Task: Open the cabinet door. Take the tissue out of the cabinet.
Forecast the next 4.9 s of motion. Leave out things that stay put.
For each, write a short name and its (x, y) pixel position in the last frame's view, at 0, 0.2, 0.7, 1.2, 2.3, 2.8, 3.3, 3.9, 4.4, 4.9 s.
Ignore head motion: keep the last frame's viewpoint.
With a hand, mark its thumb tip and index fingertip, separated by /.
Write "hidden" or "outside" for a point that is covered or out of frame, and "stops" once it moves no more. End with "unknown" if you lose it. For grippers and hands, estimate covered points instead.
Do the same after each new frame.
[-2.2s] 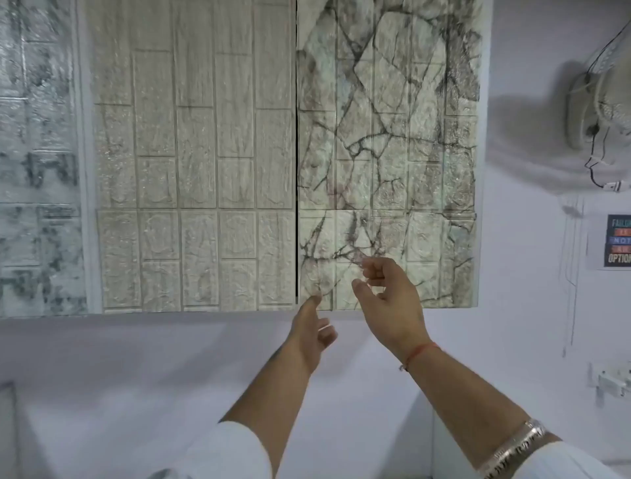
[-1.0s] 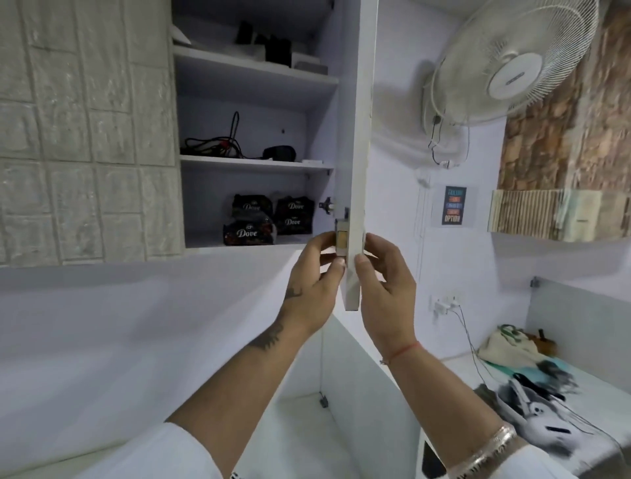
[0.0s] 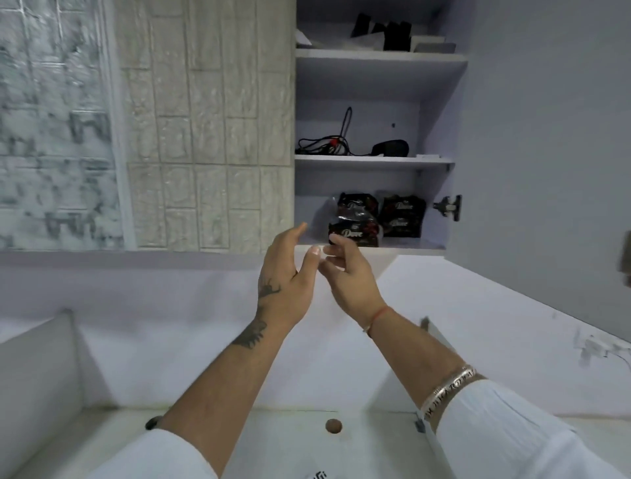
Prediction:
cabinet door with beige brick pattern: (209, 126) (209, 126) (198, 141) (37, 100) (113, 180) stops
black and clear Dove tissue packet: (354, 230) (354, 230) (354, 230) (354, 230) (354, 230) (345, 227) (281, 251) (245, 320) (246, 323) (238, 328)
stack of white tissues: hidden hidden hidden hidden hidden hidden (291, 234) (268, 311) (270, 316) (301, 300)
left hand: (313, 247)/(305, 222) (275, 241)/(269, 218) (243, 241)/(234, 213) (33, 262)/outside (323, 239)/(313, 225) (325, 244)/(322, 248) (284, 259)/(286, 254) (238, 328)/(251, 317) (245, 332)/(259, 316) (234, 336)/(238, 331)
right hand: (314, 262)/(329, 240) (273, 246)/(273, 234) (268, 228)/(264, 232) (133, 259)/(140, 244) (348, 248)/(366, 220) (349, 232)/(354, 231) (289, 283)/(298, 261) (257, 307)/(277, 288) (259, 318)/(270, 309) (304, 293)/(307, 287)

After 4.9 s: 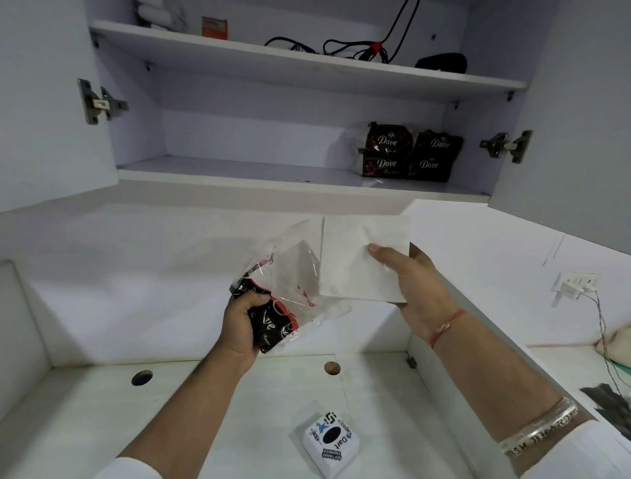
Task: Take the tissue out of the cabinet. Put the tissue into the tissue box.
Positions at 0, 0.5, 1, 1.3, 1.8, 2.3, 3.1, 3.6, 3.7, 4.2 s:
black and clear Dove tissue packet: (282, 293) (306, 309) (339, 312) (324, 317) (287, 394) (277, 462) (244, 447) stops
stack of white tissues: (363, 258) (361, 275) (368, 292) (366, 299) (393, 312) (336, 409) (322, 426) (327, 415) (328, 420) (323, 416)
left hand: (269, 300)/(276, 295) (280, 314)/(299, 298) (309, 298)/(324, 287) (298, 303)/(314, 296) (274, 384)/(273, 384) (275, 446)/(268, 453) (321, 419)/(318, 409) (326, 401)/(324, 400) (320, 396)/(322, 406) (325, 414)/(319, 409)
right hand: (370, 249)/(369, 241) (359, 272)/(371, 252) (374, 300)/(363, 286) (373, 301)/(364, 291) (391, 311)/(390, 306) (339, 406)/(338, 401) (326, 412)/(338, 409) (327, 404)/(325, 397) (328, 402)/(326, 401) (327, 406)/(328, 408)

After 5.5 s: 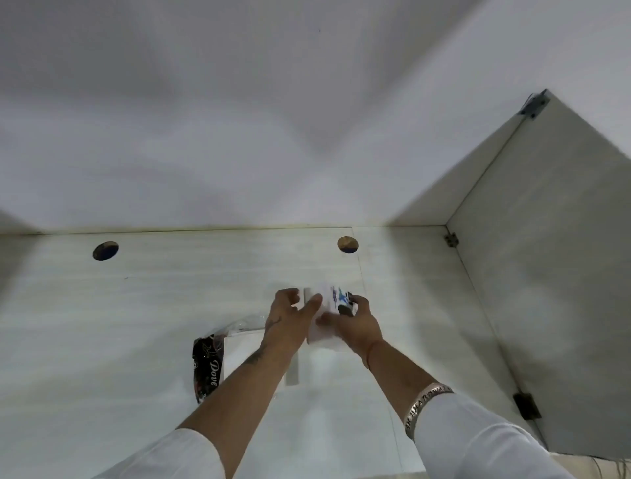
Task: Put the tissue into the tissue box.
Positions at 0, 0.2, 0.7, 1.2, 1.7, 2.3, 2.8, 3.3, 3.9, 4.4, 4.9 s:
stack of white tissues: (248, 354) (248, 354) (248, 354) (248, 354) (248, 354) (248, 354) (241, 387) (245, 391) (272, 249) (252, 339) (271, 358)
white tissue box with printed logos: (328, 311) (334, 282) (373, 274) (394, 309) (383, 327) (307, 361) (204, 340) (198, 339) (223, 296) (247, 331) (253, 351)
grey square tissue box base: (306, 311) (313, 281) (328, 272) (327, 341) (326, 357) stops
left hand: (317, 292)/(299, 288) (324, 275)/(304, 260) (331, 268)/(345, 252) (314, 340)/(313, 333) (350, 312)/(351, 322) (282, 353)/(264, 330) (176, 334)/(163, 310) (173, 330)/(157, 310) (194, 278)/(191, 262) (242, 313)/(241, 286) (256, 321)/(256, 299)
right hand: (320, 318)/(348, 301) (335, 286)/(329, 288) (388, 282)/(357, 272) (418, 311)/(383, 306) (410, 324)/(381, 332) (337, 341)/(329, 354) (248, 379)/(247, 340) (246, 386)/(259, 350) (310, 239)/(304, 236) (286, 301)/(303, 292) (297, 321)/(333, 295)

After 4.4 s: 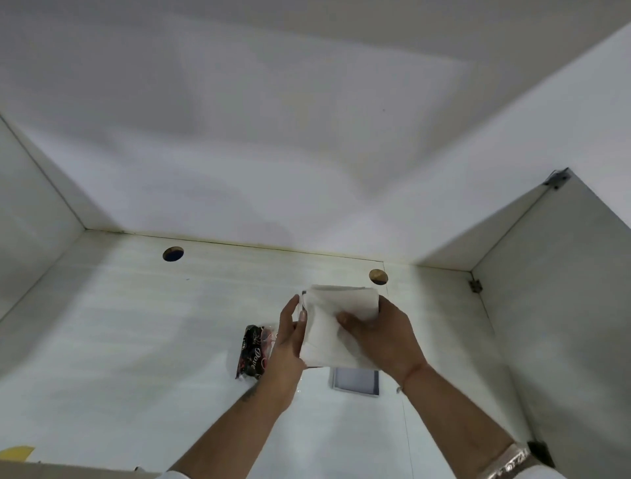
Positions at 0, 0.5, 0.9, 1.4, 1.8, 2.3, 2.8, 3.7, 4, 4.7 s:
stack of white tissues: (338, 326) (350, 342) (348, 356) (354, 411) (353, 404) (342, 408) (344, 404) (338, 395) stops
white tissue box with printed logos: (308, 331) (314, 346) (309, 360) (346, 428) (344, 422) (336, 423) (337, 420) (333, 410) stops
left hand: (304, 317)/(303, 296) (320, 322)/(315, 308) (337, 380)/(310, 327) (347, 422)/(314, 379) (344, 428)/(318, 382) (336, 446)/(320, 403) (333, 422)/(331, 403) (331, 430)/(351, 394) stops
right hand: (341, 311)/(353, 307) (347, 329)/(376, 313) (357, 348)/(375, 355) (355, 420)/(360, 433) (357, 417)/(365, 401) (358, 416)/(358, 410) (357, 407)/(367, 409) (362, 415)/(360, 413) (360, 393)/(360, 402) (355, 379)/(361, 394)

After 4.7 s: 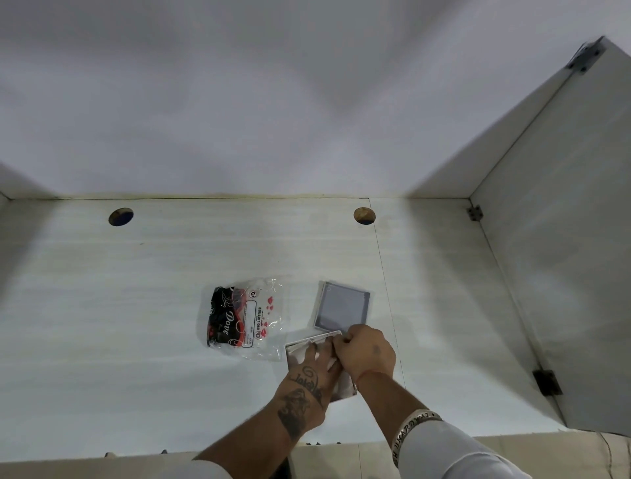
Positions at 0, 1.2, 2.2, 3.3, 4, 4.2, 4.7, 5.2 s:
white tissue box with printed logos: (320, 367) (320, 367) (320, 367) (324, 374) (326, 372) (332, 350) (360, 328) (358, 319)
grey square tissue box base: (343, 307) (340, 299) (315, 368) (322, 363) (325, 364) (330, 338) (334, 347) hidden
left hand: (317, 395)/(341, 348) (308, 306)/(320, 317) (297, 378)/(286, 383) (309, 368)/(285, 328) (361, 399)/(322, 343) (351, 341)/(328, 324) (346, 326)/(356, 324) (311, 318)/(298, 301)
right hand: (340, 333)/(348, 348) (358, 325)/(355, 316) (353, 386)/(335, 348) (342, 363)/(345, 331) (338, 357)/(341, 355) (344, 339)/(358, 318) (340, 354)/(372, 315) (331, 342)/(386, 293)

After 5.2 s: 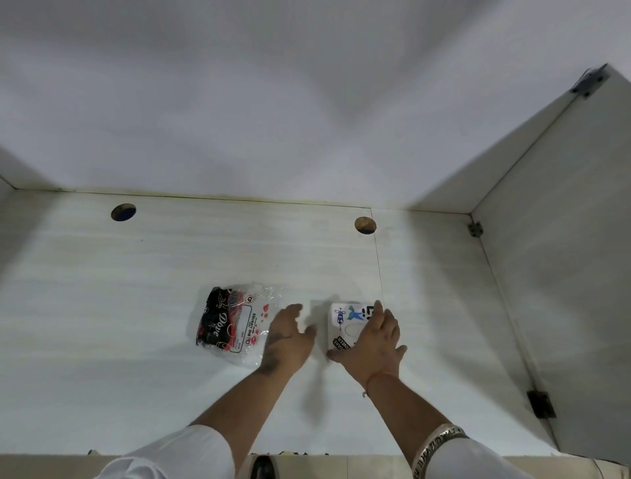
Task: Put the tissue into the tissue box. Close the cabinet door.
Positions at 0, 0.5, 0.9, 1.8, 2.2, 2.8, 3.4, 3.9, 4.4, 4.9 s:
left hand: (306, 324)/(294, 306) (325, 337)/(316, 323) (425, 136)/(404, 99) unknown
right hand: (324, 349)/(382, 303) (323, 341)/(384, 308) (433, 171)/(474, 128) unknown

